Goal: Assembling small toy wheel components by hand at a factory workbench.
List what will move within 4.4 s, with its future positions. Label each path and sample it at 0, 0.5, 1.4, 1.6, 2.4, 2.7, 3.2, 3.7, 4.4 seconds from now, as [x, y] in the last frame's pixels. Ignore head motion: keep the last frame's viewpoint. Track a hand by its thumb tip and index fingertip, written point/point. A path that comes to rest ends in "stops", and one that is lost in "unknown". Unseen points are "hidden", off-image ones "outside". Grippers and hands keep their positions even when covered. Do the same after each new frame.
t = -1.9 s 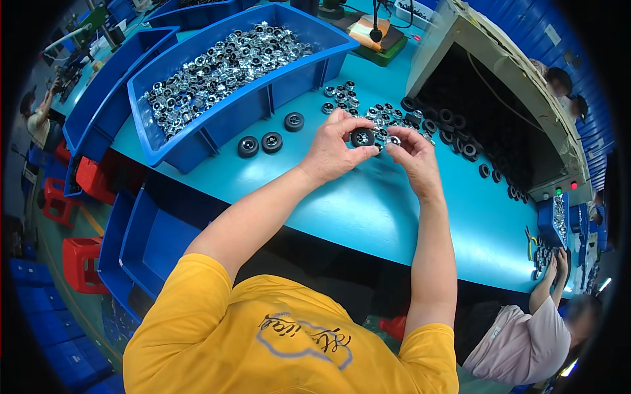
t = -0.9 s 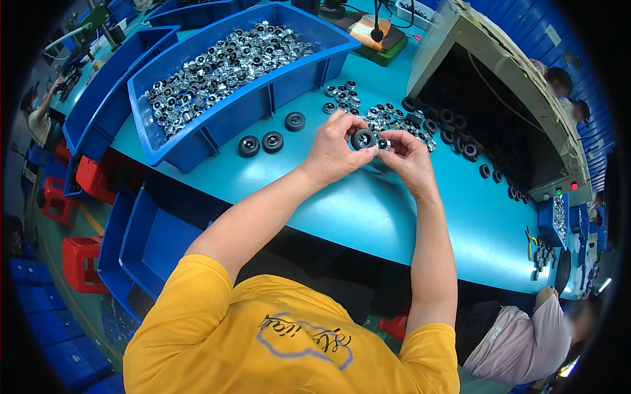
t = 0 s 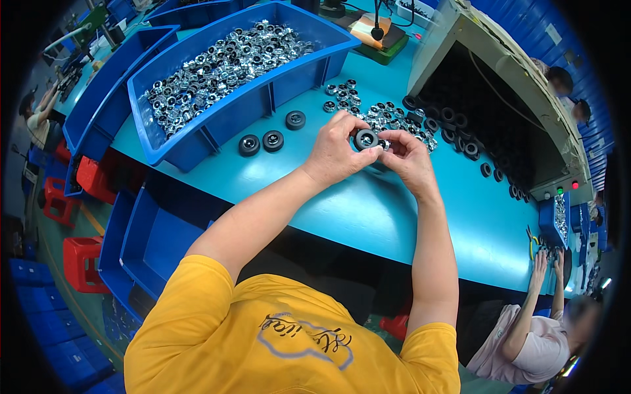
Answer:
black rubber toy tire: [366, 140] [363, 140] [362, 138] [360, 134] [351, 120] [350, 120] [362, 131] [367, 135] [371, 139]
left hand: [375, 153]/[364, 133] [376, 152]/[362, 133] [377, 147]/[360, 130] [363, 119]/[357, 127] [340, 101]/[362, 118] [340, 102]/[363, 118] [353, 114]/[370, 124] [365, 124]/[376, 126] [359, 122]/[378, 131]

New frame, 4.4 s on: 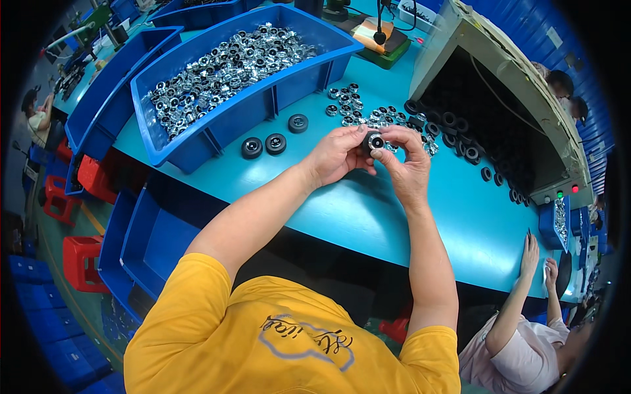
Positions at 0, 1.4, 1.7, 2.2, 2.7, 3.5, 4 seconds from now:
left hand: [361, 126]/[380, 136] [376, 138]/[383, 132] [373, 140]/[380, 136] [375, 140]/[383, 133] [360, 139]/[370, 135] [366, 159]/[382, 134] [378, 156]/[385, 129]
right hand: [375, 153]/[383, 139] [379, 145]/[382, 130] [375, 147]/[380, 132] [382, 141]/[386, 127] [368, 139]/[368, 129] [369, 145]/[372, 139] [387, 143]/[379, 134]

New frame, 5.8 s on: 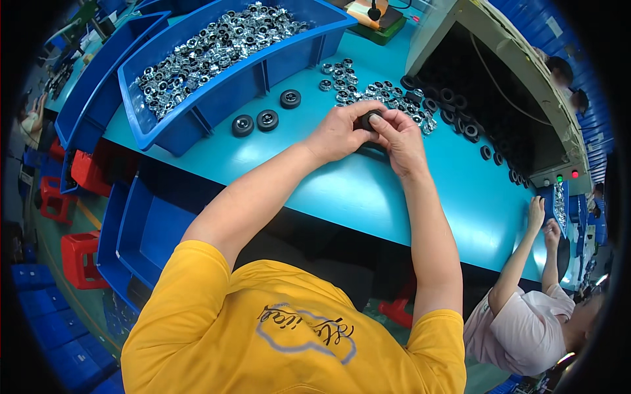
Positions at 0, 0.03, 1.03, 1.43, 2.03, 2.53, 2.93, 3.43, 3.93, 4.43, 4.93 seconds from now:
black rubber toy tire: [371, 120] [371, 118] [350, 88] [335, 89] [315, 92] [300, 94] stops
chrome wheel hub: [372, 118] [372, 118] [350, 88] [335, 89] [316, 91] [301, 92] stops
black rubber toy tire: hidden hidden hidden hidden [418, 95] [403, 97] [375, 100] [380, 98] [386, 105] [387, 109] [392, 111]
left hand: [374, 134]/[386, 107] [375, 134]/[386, 107] [362, 104]/[351, 80] [306, 94]/[306, 71] [306, 103]/[319, 85] [393, 99]/[393, 95] [379, 97]/[386, 95] [376, 102]/[390, 92] [382, 105]/[386, 105] [380, 105]/[388, 112] [389, 118]/[390, 115]
right hand: [378, 117]/[376, 115] [380, 116]/[377, 114] [427, 104]/[420, 104] [474, 115]/[469, 114] [417, 103]/[422, 95] [406, 114]/[412, 101] [425, 97]/[426, 90] [419, 90]/[425, 87] [404, 104]/[400, 101] [394, 110]/[399, 109] [395, 109]/[391, 106]

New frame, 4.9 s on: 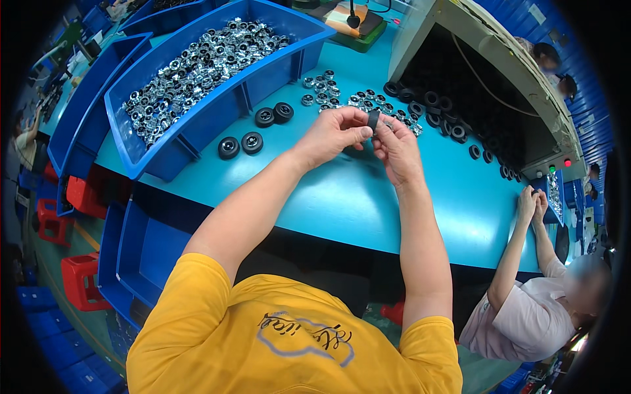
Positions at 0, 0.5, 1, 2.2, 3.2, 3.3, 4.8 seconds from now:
black rubber toy tire: [374, 122] [364, 122] [366, 123] [367, 118] [365, 113] stops
chrome wheel hub: hidden hidden hidden [375, 132] [378, 116] [378, 116] [390, 138]
left hand: [370, 130]/[371, 126] [371, 136]/[358, 110] [372, 140]/[363, 113] [362, 120]/[366, 122] [356, 111]/[365, 115] [357, 112]/[365, 116] [358, 112]/[361, 112]
right hand: [376, 120]/[373, 117] [379, 121]/[368, 123] [382, 120]/[366, 122] [381, 123]/[371, 120] [379, 122]/[382, 111] [378, 122]/[382, 111] [399, 113]/[383, 112]

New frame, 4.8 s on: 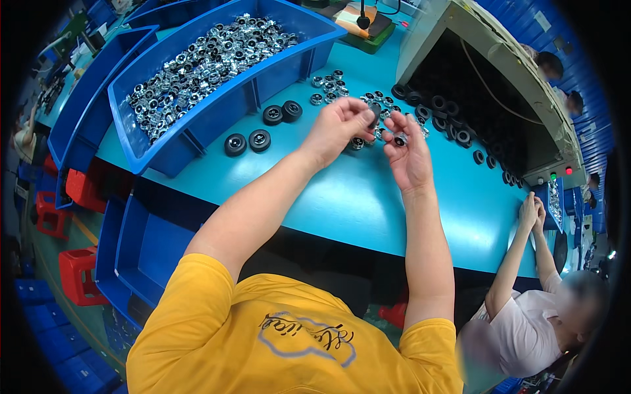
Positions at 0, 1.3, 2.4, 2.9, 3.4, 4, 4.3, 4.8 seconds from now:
black rubber toy tire: [373, 115] [378, 128] [374, 119] [362, 116] [359, 115] [357, 119] stops
chrome wheel hub: [399, 141] [391, 143] [402, 118] [395, 118] [391, 121] [388, 121] [385, 123] [379, 125]
left hand: [369, 114]/[372, 114] [384, 140]/[379, 123] [363, 106]/[382, 111] [349, 96]/[374, 111] [348, 97]/[368, 112] [351, 95]/[363, 119] [351, 96]/[361, 118] [354, 100]/[359, 118]
right hand: [409, 116]/[393, 115] [396, 121]/[387, 121] [401, 121]/[402, 110] [395, 122]/[395, 114] [390, 125]/[391, 116] [386, 126]/[389, 117] [384, 127]/[387, 118] [377, 130]/[381, 120]

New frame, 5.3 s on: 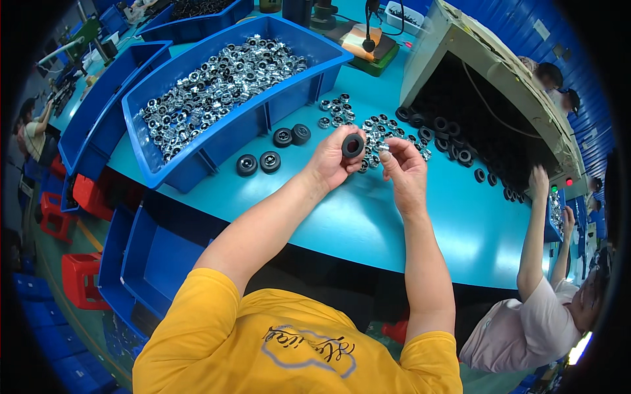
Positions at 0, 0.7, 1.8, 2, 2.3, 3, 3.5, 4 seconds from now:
black rubber toy tire: [352, 146] [357, 144] [361, 149] [366, 148] stops
chrome wheel hub: [383, 148] [380, 150] [376, 153] [375, 151] [376, 152] [382, 150] [399, 142] [399, 140]
left hand: [352, 124]/[359, 140] [354, 125]/[361, 141] [360, 127]/[367, 143] [363, 127]/[372, 141] [363, 125]/[374, 142] [356, 122]/[377, 143] [355, 120]/[377, 149] [355, 120]/[377, 141]
right hand: [380, 154]/[386, 144] [376, 156]/[383, 144] [368, 162]/[378, 148] [369, 161]/[378, 147] [369, 162]/[380, 149] [373, 158]/[386, 146] [394, 147]/[402, 138] [395, 146]/[401, 138]

